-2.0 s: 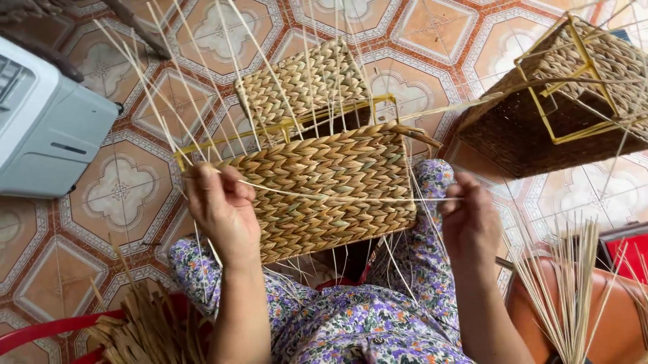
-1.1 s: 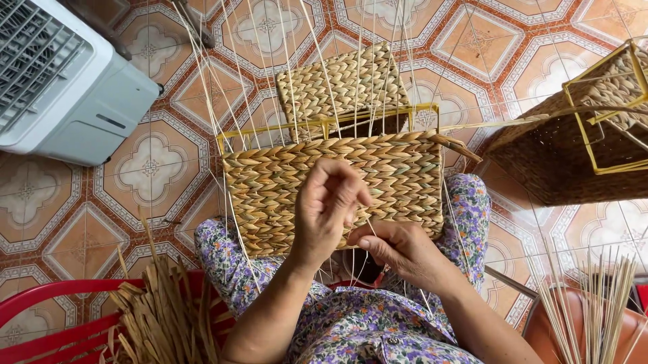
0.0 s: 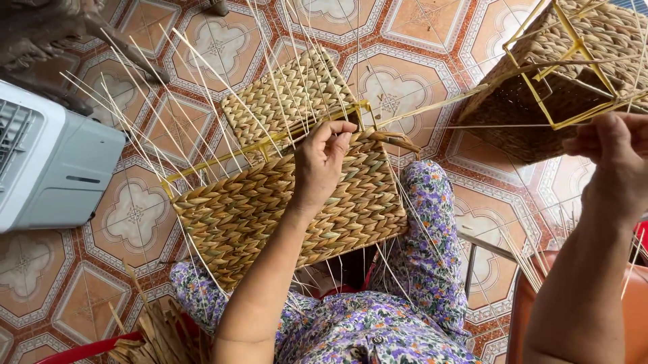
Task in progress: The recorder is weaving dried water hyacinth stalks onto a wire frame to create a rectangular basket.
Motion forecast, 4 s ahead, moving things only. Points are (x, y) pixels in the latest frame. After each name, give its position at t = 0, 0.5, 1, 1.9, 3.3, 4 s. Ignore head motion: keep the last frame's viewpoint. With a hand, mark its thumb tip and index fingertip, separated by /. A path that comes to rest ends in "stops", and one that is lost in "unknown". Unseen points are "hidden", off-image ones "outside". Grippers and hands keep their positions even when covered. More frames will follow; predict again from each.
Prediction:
thin pale cane stick: (496, 126) (392, 123) (393, 122) hidden hidden hidden
long pale water hyacinth stalk: (481, 89) (481, 89) (471, 94) (417, 60) (401, 113) (317, 108)
brown water hyacinth stalk: (397, 141) (397, 141) (397, 141) (482, 130) (373, 134) (346, 159)
left hand: (347, 134)/(351, 128) (378, 114)/(384, 106) (369, 111)/(389, 93) (375, 116)/(370, 120) (375, 150)/(366, 151) (344, 192)/(352, 196)
right hand: (609, 124)/(600, 130) (413, 105)/(408, 108) (399, 120)/(395, 113) (387, 127)/(385, 124) (396, 130)/(390, 117) (372, 134)/(358, 118)

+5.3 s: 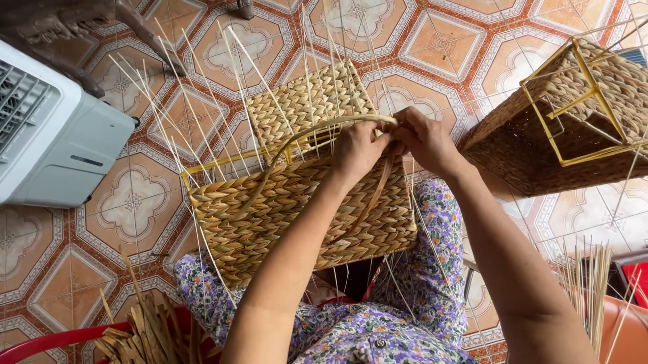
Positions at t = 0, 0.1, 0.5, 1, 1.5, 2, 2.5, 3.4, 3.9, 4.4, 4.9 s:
long pale water hyacinth stalk: (304, 134) (310, 132) (357, 202) (254, 164) (285, 204) (282, 206) (290, 196) (356, 163) (333, 192) stops
brown water hyacinth stalk: (375, 197) (375, 198) (375, 182) (369, 193) (391, 162) (361, 126) (333, 93) (359, 153) (339, 162) stops
left hand: (386, 134)/(381, 135) (395, 126)/(386, 124) (370, 122)/(384, 119) (368, 137)/(356, 107) (390, 163)/(380, 136) (373, 140)/(362, 133) (370, 123)/(368, 112) (346, 157)/(338, 155) (317, 176)/(312, 169) (307, 178)/(305, 176) (306, 179)/(306, 176)
right hand: (395, 131)/(395, 127) (396, 129)/(397, 128) (389, 132)/(388, 128) (388, 134)/(382, 129) (393, 127)/(394, 122) (375, 139)/(374, 132) (383, 134)/(383, 132) (388, 129)/(389, 128) (404, 127)/(406, 131) (402, 129)/(407, 132) (415, 125)/(414, 131)

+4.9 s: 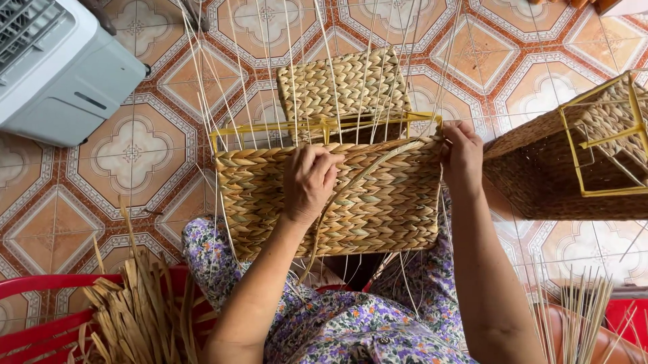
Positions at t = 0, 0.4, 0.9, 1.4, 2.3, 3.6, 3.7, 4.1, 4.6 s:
partly woven basket on yellow wire frame: (329, 197) (339, 194) (339, 181) (356, 176) (338, 198) (326, 197) stops
thin pale cane stick: (444, 71) hidden hidden hidden hidden (521, 145) (515, 150) hidden hidden
long pale water hyacinth stalk: (349, 182) (349, 182) (349, 182) (349, 182) (349, 182) (349, 182) (349, 182) (349, 182) (315, 172)
brown water hyacinth stalk: (364, 150) (327, 153) (327, 153) (327, 153) (327, 153) hidden hidden hidden hidden
flat tan water hyacinth stalk: hidden hidden hidden (140, 274) (255, 226) (276, 179) (282, 171) (285, 166) (240, 180)
left hand: (333, 160)/(335, 158) (255, 175)/(255, 168) (123, 293)/(122, 289) (149, 290)/(149, 285) (257, 273)/(268, 265) (417, 139)/(414, 134) (417, 140)/(413, 135) (405, 147)/(406, 135) (362, 119)/(371, 133)
right hand: (449, 125)/(448, 130) (464, 151)/(458, 148) (420, 163)/(405, 149) (449, 162)/(441, 158) (282, 269)/(271, 264) (432, 150)/(434, 146) (430, 152)/(433, 148) (426, 127)/(428, 123) (409, 141)/(405, 130)

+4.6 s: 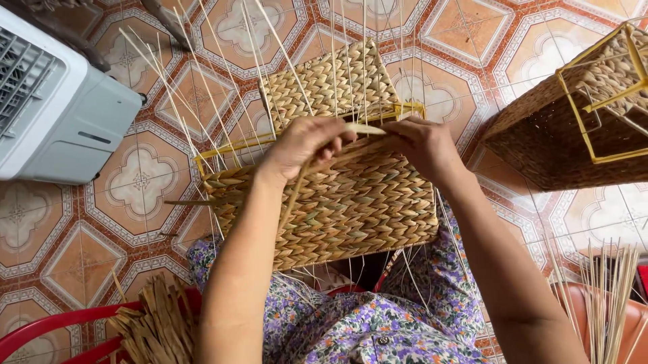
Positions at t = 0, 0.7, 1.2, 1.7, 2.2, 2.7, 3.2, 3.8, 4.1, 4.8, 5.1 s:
long pale water hyacinth stalk: (299, 182) (333, 193) (284, 81) (279, 88) (279, 88) (279, 88) (322, 179) (283, 192) (265, 189) (300, 199) (240, 239)
flat tan water hyacinth stalk: (228, 200) (266, 226) (251, 237) (247, 174) (274, 162) (253, 178) (248, 229) (249, 211) (244, 199) (300, 59) (371, 58)
left hand: (336, 124)/(349, 137) (364, 117)/(375, 102) (329, 153)/(308, 128) (352, 144)/(350, 139) (370, 130)/(366, 123) (356, 147)/(341, 116) (306, 190)/(300, 185) (335, 210)/(324, 201) (343, 163)/(343, 151) (329, 141)/(339, 131) (357, 126)/(358, 127)
right hand: (389, 138)/(384, 127) (384, 130)/(385, 128) (380, 129)/(387, 127) (371, 147)/(365, 135) (381, 135)/(382, 129) (369, 141)/(368, 140) (369, 137)/(376, 131) (368, 135)/(373, 127) (382, 124)/(382, 121) (359, 140)/(362, 136) (367, 134)/(369, 129)

